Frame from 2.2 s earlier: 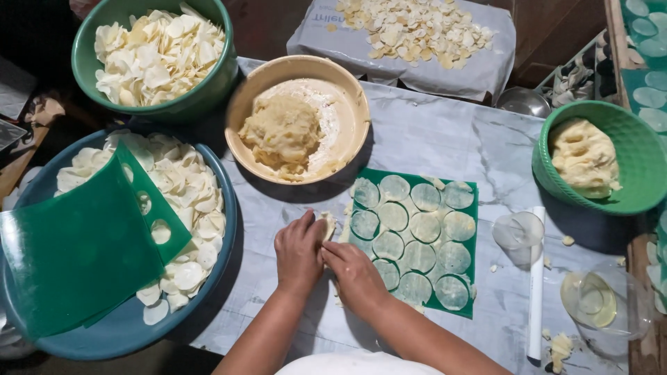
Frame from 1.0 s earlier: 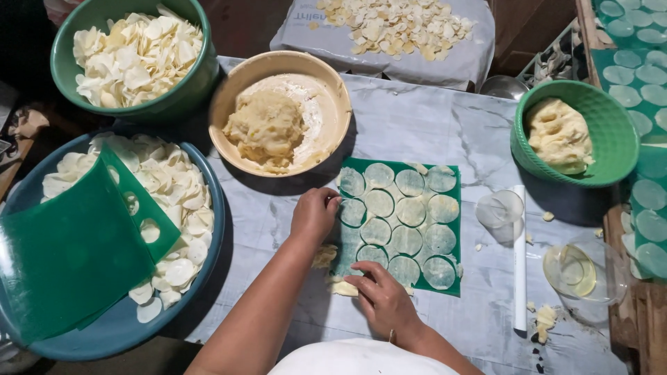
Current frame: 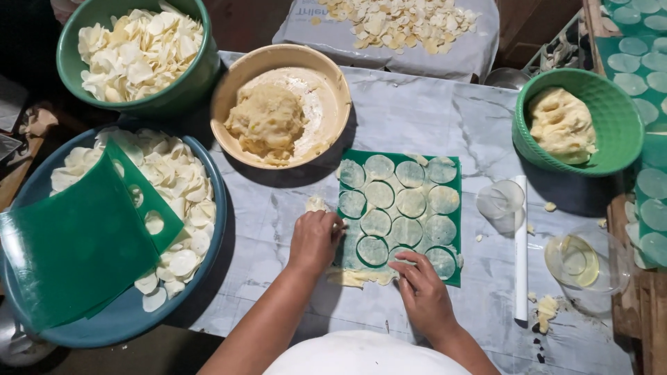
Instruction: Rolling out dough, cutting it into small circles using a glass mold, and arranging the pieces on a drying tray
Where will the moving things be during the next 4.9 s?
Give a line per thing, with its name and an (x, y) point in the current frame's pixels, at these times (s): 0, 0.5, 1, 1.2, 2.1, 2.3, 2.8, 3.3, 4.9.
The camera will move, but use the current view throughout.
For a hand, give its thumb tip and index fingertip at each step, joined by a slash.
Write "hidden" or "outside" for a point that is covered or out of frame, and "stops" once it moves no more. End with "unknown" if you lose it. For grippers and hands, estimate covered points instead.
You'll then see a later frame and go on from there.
clump of dough scraps: (319, 250) (319, 250) (319, 250) (319, 250) (319, 250) (319, 250) (317, 251) (303, 246) (303, 246)
long dough strip: (361, 277) (361, 277) (370, 279) (370, 282) (340, 280) (331, 272) (327, 269) hidden hidden
left hand: (340, 231)/(338, 226) (350, 252)/(348, 233) (352, 295)/(352, 264) (354, 293)/(354, 282) (311, 270)/(326, 262) (308, 273)/(320, 251) (315, 274)/(328, 249) (341, 283)/(349, 260) unknown
right hand: (402, 280)/(390, 266) (420, 286)/(408, 270) (396, 288)/(394, 277) (387, 285)/(385, 279) (433, 264)/(433, 258) (420, 255)/(425, 251) (430, 233)/(431, 228) (459, 249)/(447, 241) (426, 206)/(430, 211)

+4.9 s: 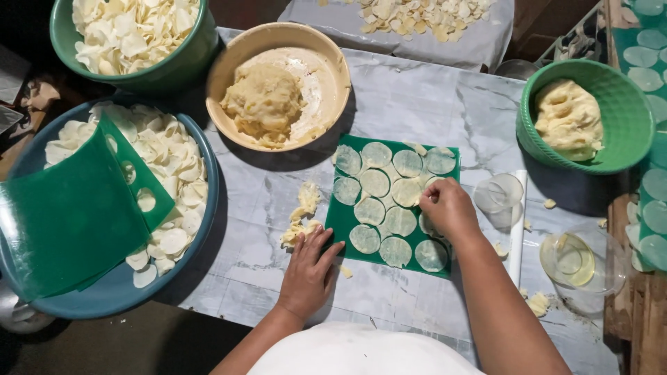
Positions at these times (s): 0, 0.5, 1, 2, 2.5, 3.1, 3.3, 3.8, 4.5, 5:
thin dough circle: (407, 162) (407, 162) (407, 162) (407, 162) (408, 158) (425, 140) (423, 160) (411, 225) (421, 277) (445, 291)
clump of dough scraps: (298, 229) (298, 229) (298, 229) (298, 229) (298, 229) (298, 229) (298, 229) (317, 216) (309, 244) (309, 244)
right hand: (428, 197)/(431, 201) (434, 172)/(437, 175) (433, 161)/(434, 164) (430, 159)/(430, 162) (433, 153)/(432, 150) (439, 134)/(439, 134) (442, 149)/(437, 147) (428, 217)/(420, 211) (446, 275)/(444, 260) (478, 287)/(474, 276)

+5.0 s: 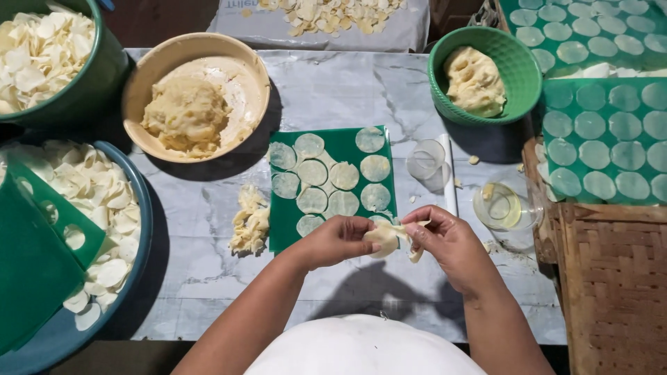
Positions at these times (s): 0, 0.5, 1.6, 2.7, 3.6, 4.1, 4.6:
thin dough circle: (381, 239) (373, 263) (390, 244) (572, 218) (568, 211) stops
left hand: (377, 250)/(381, 241) (382, 262)/(380, 256) (386, 231)/(387, 230) (376, 251)/(385, 240) (284, 223)/(275, 203) (286, 218)/(269, 196) (286, 219)/(270, 196)
right hand: (409, 229)/(405, 221) (426, 227)/(425, 216) (404, 236)/(399, 234) (592, 225)/(585, 217) (351, 207)/(348, 199) (319, 179)/(325, 177) (331, 142)/(323, 135)

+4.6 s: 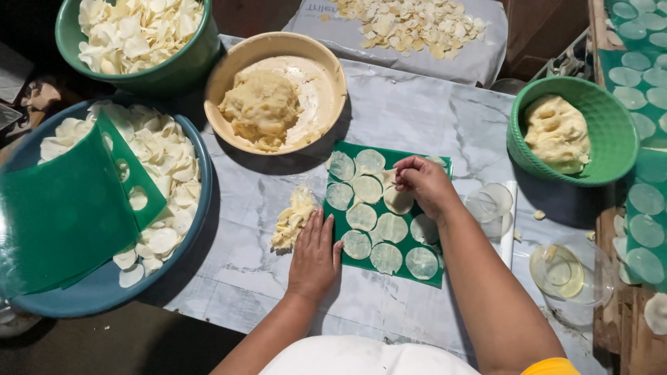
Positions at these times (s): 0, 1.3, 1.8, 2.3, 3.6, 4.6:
right hand: (402, 175)/(395, 166) (394, 175)/(390, 172) (394, 174)/(390, 170) (370, 191)/(373, 189) (360, 174)/(364, 171) (375, 216)/(374, 212)

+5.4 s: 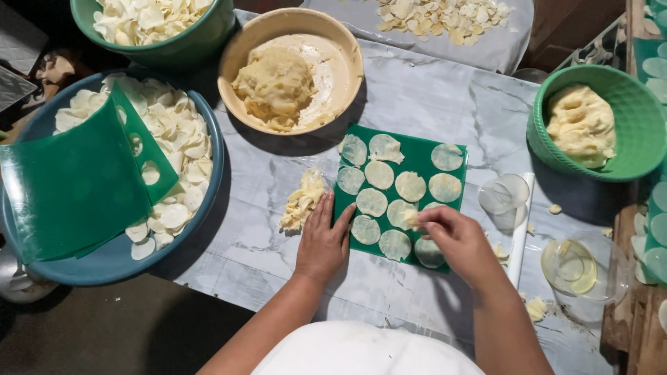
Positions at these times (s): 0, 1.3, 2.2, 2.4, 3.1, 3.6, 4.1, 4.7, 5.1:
green plastic sheet with dough circles: (399, 197) (399, 197) (387, 208) (410, 223) (497, 270) (480, 268) (522, 299) (508, 290) (496, 283)
thin dough circle: (432, 222) (432, 222) (436, 229) (462, 245) (576, 303) (566, 305) (606, 340) outside outside
thin dough circle: (445, 187) (445, 187) (446, 196) (473, 209) (593, 257) (582, 264) (646, 310) (619, 291) (611, 282)
thin dough circle: (411, 186) (411, 186) (406, 194) (430, 208) (527, 254) (518, 258) (566, 295) (543, 278) (532, 271)
left hand: (350, 225)/(356, 203) (344, 235)/(350, 211) (324, 239)/(327, 204) (345, 256)/(348, 220) (454, 320)/(463, 300) (454, 321)/(458, 307) (495, 356)/(501, 342) (479, 340)/(485, 325) (474, 335)/(479, 318)
right hand: (430, 228)/(420, 219) (475, 289)/(473, 290) (474, 317)/(481, 320) (521, 323)/(490, 295) outside/(647, 365) outside (623, 352)/(636, 361) outside outside

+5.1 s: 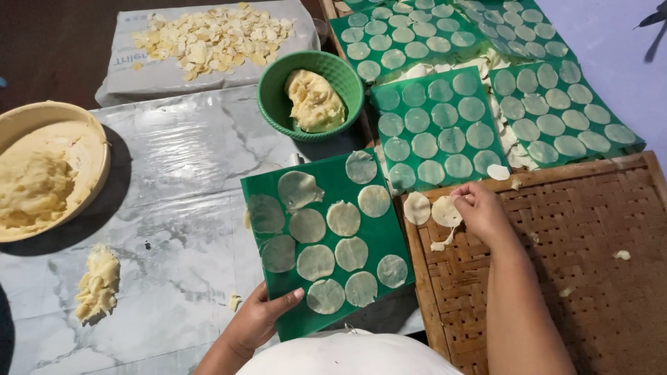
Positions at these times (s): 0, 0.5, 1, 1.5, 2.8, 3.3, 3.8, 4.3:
green plastic sheet with dough circles: (326, 242) (330, 243) (330, 245) (340, 248) (338, 247) (344, 244) (350, 255) (344, 249)
thin dough circle: (374, 200) (376, 203) (375, 205) (385, 209) (474, 196) stops
thin dough circle: (343, 219) (346, 220) (344, 222) (354, 225) (354, 225) (356, 222) (364, 228) (505, 191)
left hand: (298, 294)/(306, 278) (299, 294)/(308, 279) (298, 294)/(307, 279) (304, 297)/(313, 282) (304, 296)/(313, 282) (306, 293)/(316, 277) (314, 300)/(323, 285) (308, 295)/(317, 282)
right hand: (458, 202)/(455, 198) (452, 198)/(450, 194) (454, 193)/(453, 190) (402, 212)/(404, 209) (499, 201)/(494, 195) (423, 228)/(424, 220) (369, 243)/(369, 238) (530, 195)/(527, 187)

